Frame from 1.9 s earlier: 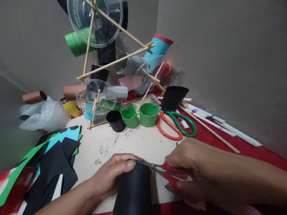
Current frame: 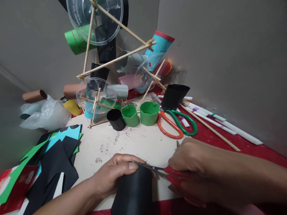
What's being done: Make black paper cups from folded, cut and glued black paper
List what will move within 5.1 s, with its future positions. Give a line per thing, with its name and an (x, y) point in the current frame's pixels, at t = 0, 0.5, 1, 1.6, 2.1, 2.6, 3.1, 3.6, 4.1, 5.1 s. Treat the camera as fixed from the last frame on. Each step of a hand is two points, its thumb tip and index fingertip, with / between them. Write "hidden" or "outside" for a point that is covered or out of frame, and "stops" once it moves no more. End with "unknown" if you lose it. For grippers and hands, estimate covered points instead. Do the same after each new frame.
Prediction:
black paper cup: (134, 189) (136, 191) (127, 179) (135, 153) (141, 148) (138, 162) (136, 159) (138, 176) (134, 152) (140, 175)
small red-handled scissors: (167, 172) (167, 174) (166, 156) (165, 168) (166, 172) (159, 190) (186, 165) (180, 162) (198, 149) (188, 149)
left hand: (139, 166)/(151, 168) (144, 170)/(149, 168) (128, 146)/(144, 159) (121, 141)/(138, 148) (121, 143)/(134, 147) (145, 185)/(129, 132) (146, 184)/(127, 133) (137, 194)/(140, 168) (139, 161)/(136, 165) (156, 178)/(147, 154)
right hand: (186, 182)/(197, 203) (189, 186)/(203, 190) (175, 165)/(189, 176) (168, 179)/(151, 171) (166, 180)/(156, 170) (164, 208)/(150, 186) (178, 183)/(164, 166) (173, 176)/(161, 160) (184, 161)/(175, 147) (182, 165)/(170, 156)

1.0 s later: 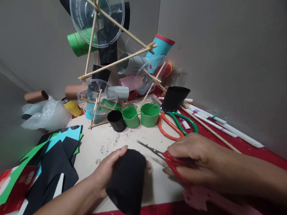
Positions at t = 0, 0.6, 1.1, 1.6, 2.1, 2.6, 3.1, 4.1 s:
black paper cup: (127, 180) (135, 154) (142, 149) (139, 163) (137, 161) (139, 178) (135, 153) (140, 176)
small red-handled scissors: (167, 158) (166, 170) (167, 173) (160, 192) (187, 167) (181, 164) (199, 151) (189, 151)
left hand: (129, 147)/(144, 160) (121, 142)/(139, 150) (122, 144)/(135, 148) (146, 187)/(130, 133) (146, 186)/(128, 135) (138, 196)/(141, 169) (140, 162)/(136, 167) (157, 180)/(148, 156)
right hand: (175, 167)/(190, 179) (169, 181)/(151, 173) (166, 182)/(157, 172) (164, 210)/(151, 188) (179, 185)/(165, 168) (174, 178)/(162, 161) (185, 163)/(176, 149) (183, 167)/(171, 158)

